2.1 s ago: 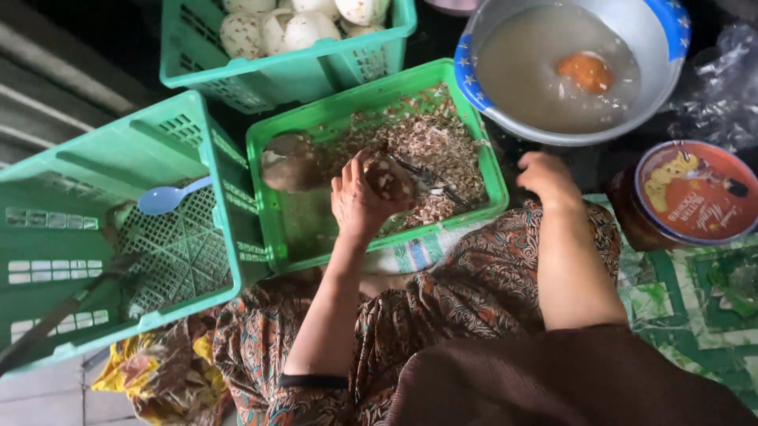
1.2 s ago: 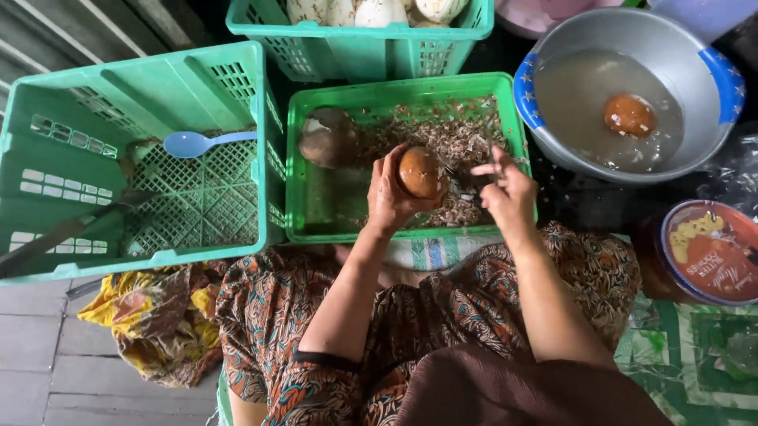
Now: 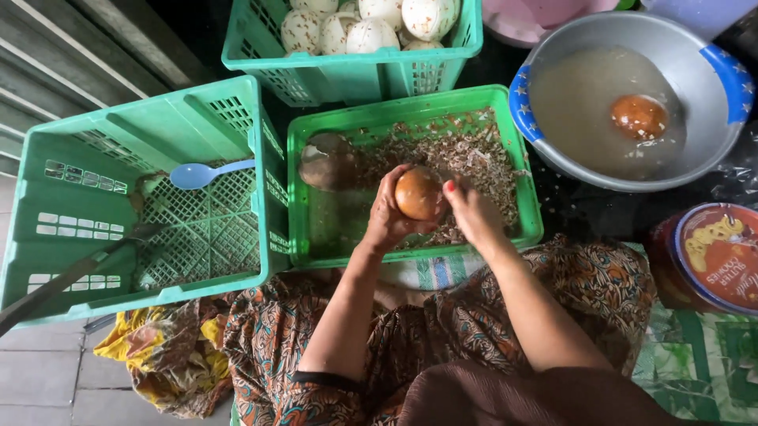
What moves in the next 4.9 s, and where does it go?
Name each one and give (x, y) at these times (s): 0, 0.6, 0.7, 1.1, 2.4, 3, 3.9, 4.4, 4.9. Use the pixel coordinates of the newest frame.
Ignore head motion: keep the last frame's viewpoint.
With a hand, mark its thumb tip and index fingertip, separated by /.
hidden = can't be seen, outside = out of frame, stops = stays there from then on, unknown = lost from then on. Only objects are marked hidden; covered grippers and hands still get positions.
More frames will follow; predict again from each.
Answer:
brown coconut with white patches: (419, 193) (413, 189) (411, 188) (411, 179) (413, 185) (410, 181) (419, 186) stops
straight dark-bladed knife: (454, 193) (446, 192) (431, 199) (415, 194) (434, 191) (416, 176) (455, 189) (419, 202) (434, 191)
left hand: (442, 228)/(411, 164) (436, 220)/(399, 161) (438, 216)/(399, 158) (434, 200)/(403, 157) (438, 216)/(406, 159) (435, 214)/(405, 157) (436, 220)/(402, 147) (436, 211)/(409, 161) (437, 217)/(406, 164)
right hand: (441, 182)/(444, 183) (435, 186)/(434, 199) (424, 199)/(437, 181) (413, 202)/(436, 184) (424, 190)/(434, 179) (415, 182)/(428, 172) (450, 163)/(437, 198) (422, 208)/(439, 182) (435, 189)/(450, 172)

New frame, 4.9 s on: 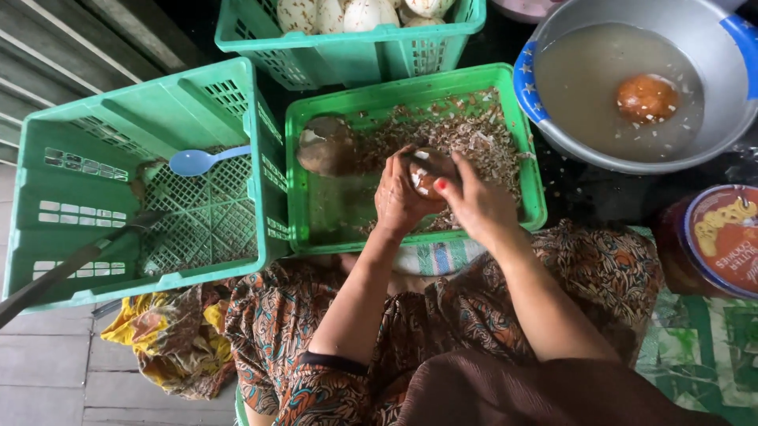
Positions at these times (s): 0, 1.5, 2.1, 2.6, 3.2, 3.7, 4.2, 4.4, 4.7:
straight dark-bladed knife: (441, 176) (426, 178) (468, 171) (466, 174) (474, 165) (463, 175) (472, 180) (471, 186) (471, 186)
left hand: (444, 203)/(413, 148) (443, 193)/(408, 138) (441, 207)/(409, 138) (437, 214)/(400, 141) (429, 210)/(391, 144) (442, 215)/(396, 148) (440, 210)/(397, 147) (434, 206)/(394, 145) (434, 202)/(394, 147)
right hand: (442, 175)/(458, 157) (424, 182)/(443, 153) (470, 146)/(453, 175) (469, 151)/(446, 177) (478, 144)/(448, 166) (464, 148)/(452, 192) (466, 154)/(455, 162) (511, 170)/(518, 163) (552, 153)/(561, 162)

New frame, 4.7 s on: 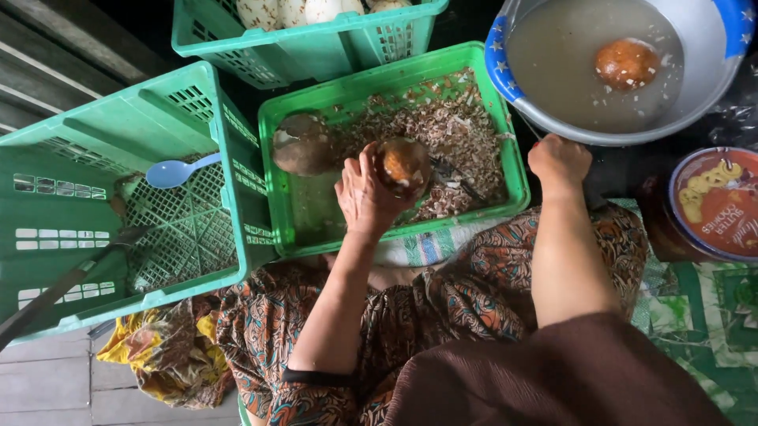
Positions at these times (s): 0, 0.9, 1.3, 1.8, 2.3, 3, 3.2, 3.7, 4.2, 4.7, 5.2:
brown coconut with white patches: (400, 166) (409, 176) (408, 171) (411, 176) (412, 180) (419, 184) (407, 182) (420, 184) (403, 185) (419, 188) (408, 184)
curved metal peeler: (532, 133) (480, 154) (456, 163) (440, 132) (431, 157) (396, 170) (386, 175) (436, 138) (396, 167) (443, 144) (410, 164)
left hand: (419, 197)/(373, 144) (428, 200)/(397, 149) (430, 208)/(377, 132) (435, 207)/(391, 138) (435, 203)/(396, 157) (430, 219)/(398, 160) (418, 203)/(397, 161) (424, 214)/(410, 164) (425, 206)/(404, 161) (426, 208)/(407, 160) (421, 202)/(397, 158)
right hand: (538, 138)/(548, 147) (464, 194)/(472, 163) (460, 178)/(465, 157) (434, 154)/(436, 149) (415, 158)/(414, 153) (420, 156)/(423, 151) (406, 178)/(403, 172) (428, 144)/(440, 135) (406, 172)/(406, 153) (438, 147)/(440, 139) (414, 172)/(421, 153)

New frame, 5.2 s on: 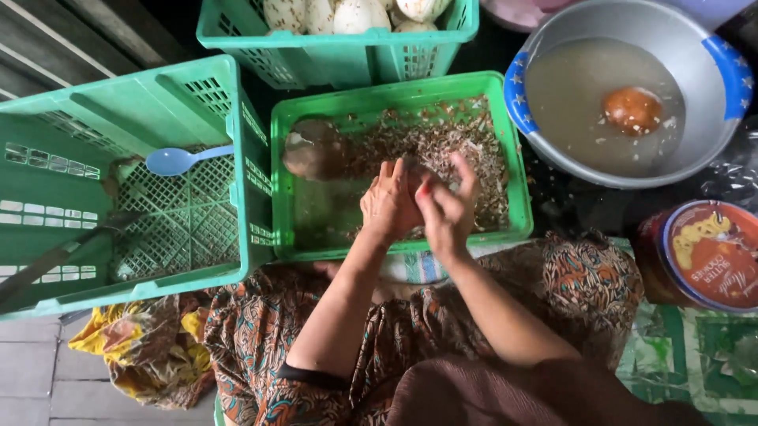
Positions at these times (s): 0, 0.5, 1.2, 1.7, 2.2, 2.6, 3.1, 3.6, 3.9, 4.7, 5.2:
brown coconut with white patches: (413, 192) (421, 191) (411, 191) (427, 183) (410, 193) (410, 191) (427, 185) (415, 187) (422, 193) (413, 188) (429, 187)
curved metal peeler: (420, 173) (417, 169) (412, 164) (405, 166) (399, 169) (415, 168) (439, 138) hidden hidden (401, 171) (427, 156)
left hand: (424, 211)/(405, 164) (432, 218)/(408, 171) (433, 220)/(417, 166) (430, 208)/(418, 163) (432, 204)/(418, 166) (435, 205)/(418, 157) (440, 215)/(422, 161) (432, 213)/(417, 160) (431, 215)/(420, 163) (442, 212)/(422, 169) (442, 224)/(426, 167)
right hand: (423, 180)/(432, 163) (431, 157)/(443, 149) (418, 171)/(429, 152) (429, 161)/(428, 162) (412, 170)/(414, 164) (423, 177)/(424, 172) (432, 159)/(438, 158) (426, 170)/(425, 169) (426, 163)/(438, 145) (415, 179)/(415, 167) (430, 157)/(428, 150)

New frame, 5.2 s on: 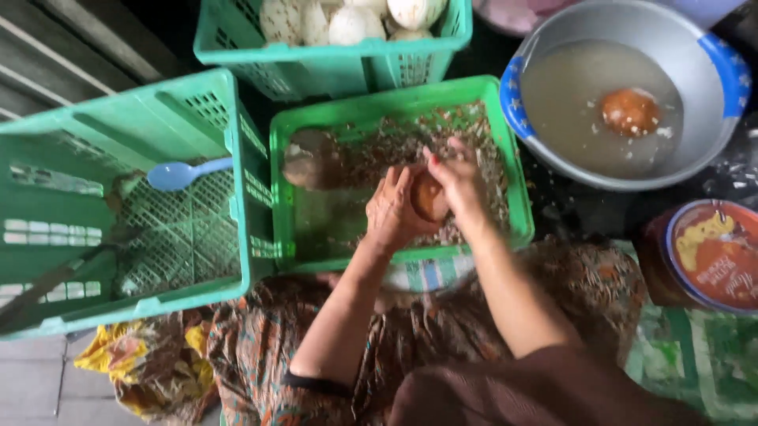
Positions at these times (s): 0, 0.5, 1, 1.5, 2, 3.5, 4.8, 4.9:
curved metal peeler: (421, 165) (444, 149) (408, 172) (445, 154) (434, 153) hidden (400, 185) (422, 173)
left hand: (440, 231)/(421, 175) (439, 224)/(417, 167) (435, 214)/(416, 175) (438, 223)/(423, 173) (441, 227)/(419, 168) (444, 221)/(420, 165) (435, 206)/(414, 170) (436, 215)/(416, 168)
right hand: (424, 166)/(422, 159) (432, 160)/(431, 161) (419, 179)/(424, 161) (440, 161)/(439, 154) (432, 163)/(429, 157) (434, 156)/(431, 151) (414, 185)/(418, 176) (420, 174)/(421, 160)

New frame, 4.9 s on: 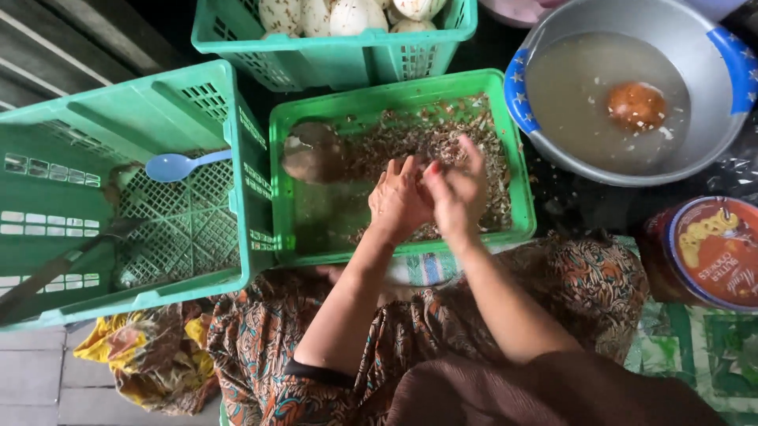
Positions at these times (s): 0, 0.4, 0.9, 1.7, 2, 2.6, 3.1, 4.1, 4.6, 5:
brown coconut with white patches: (419, 192) (429, 187) (430, 180) (430, 182) (429, 181) (422, 189) (427, 188) (426, 182) (424, 180) (422, 175)
curved metal peeler: (423, 166) (441, 138) (454, 139) (446, 143) (444, 133) (425, 158) (438, 142) (447, 143) (439, 153) (403, 162)
right hand: (421, 166)/(422, 152) (433, 148)/(450, 138) (447, 151)/(447, 150) (438, 153)/(435, 153) (434, 152)/(440, 140) (417, 160)/(416, 154) (436, 137)/(432, 137) (437, 147)/(439, 152) (432, 156)/(433, 145) (414, 164)/(417, 149)

